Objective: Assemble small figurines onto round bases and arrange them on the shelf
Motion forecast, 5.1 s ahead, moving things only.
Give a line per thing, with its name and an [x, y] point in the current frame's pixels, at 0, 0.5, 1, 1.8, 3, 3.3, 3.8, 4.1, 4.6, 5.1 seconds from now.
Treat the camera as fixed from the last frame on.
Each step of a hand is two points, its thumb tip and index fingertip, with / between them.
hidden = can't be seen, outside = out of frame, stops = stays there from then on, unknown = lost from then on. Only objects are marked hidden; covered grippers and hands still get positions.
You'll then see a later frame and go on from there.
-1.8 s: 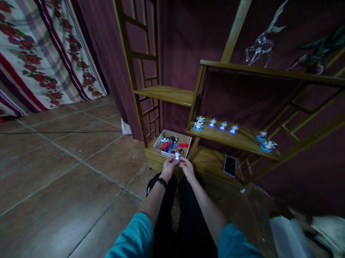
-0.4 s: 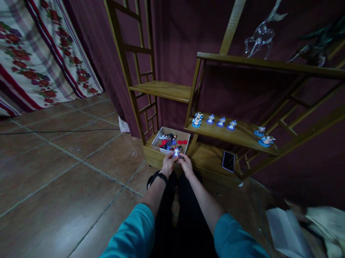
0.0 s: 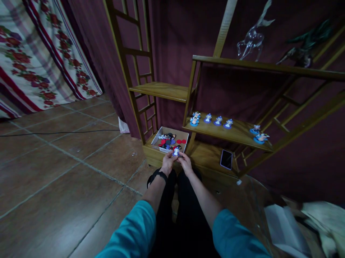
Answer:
white and purple figurine on a round base: [176, 152] [177, 152] [173, 151] [172, 149] [173, 151] [173, 154] [182, 156] [184, 154] [183, 152] [180, 147]
left hand: [178, 156]/[174, 152] [179, 157]/[176, 152] [175, 156]/[173, 152] [174, 154]/[170, 148] [173, 157]/[172, 154] [171, 159]/[173, 158] [179, 161]/[181, 158] [183, 160]/[183, 153] [184, 159]/[176, 146] [177, 154]/[171, 143]
right hand: [179, 158]/[178, 152] [180, 158]/[179, 152] [180, 158]/[178, 154] [181, 155]/[180, 150] [178, 154]/[178, 151] [180, 155]/[179, 152] [184, 159]/[181, 156] [187, 157]/[183, 153] [187, 153]/[186, 146] [180, 150]/[181, 141]

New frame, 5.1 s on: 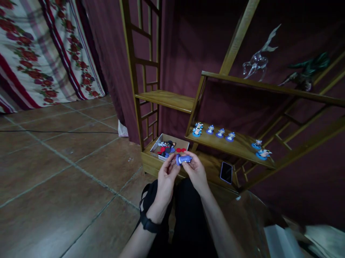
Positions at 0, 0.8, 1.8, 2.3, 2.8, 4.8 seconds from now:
white and purple figurine on a round base: [183, 159] [172, 157] [166, 155] [169, 154] [177, 153] [214, 134]
left hand: [180, 167]/[175, 154] [170, 163]/[166, 155] [164, 158]/[164, 158] [168, 157]/[169, 157] [174, 157]/[174, 155] [196, 150]/[193, 149]
right hand: [184, 163]/[184, 153] [175, 165]/[174, 151] [173, 164]/[169, 156] [176, 164]/[173, 156] [184, 163]/[180, 156] [213, 134]/[214, 133]

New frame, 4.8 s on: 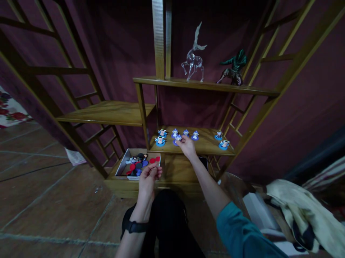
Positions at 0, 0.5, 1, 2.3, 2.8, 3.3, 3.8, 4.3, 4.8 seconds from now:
small white and purple figurine: hidden hidden hidden hidden hidden [137, 159] [129, 159] [121, 161] [126, 160]
round purple base: hidden hidden hidden [144, 164] [144, 164] [144, 164] [143, 163] [143, 163] [139, 159]
left hand: [159, 167]/[157, 165] [152, 174]/[151, 172] [143, 187]/[142, 182] [111, 168]/[108, 166] [114, 164]/[113, 161] [125, 162]/[125, 159] [131, 159]/[128, 158] [119, 160]/[118, 159] [125, 159]/[123, 159]

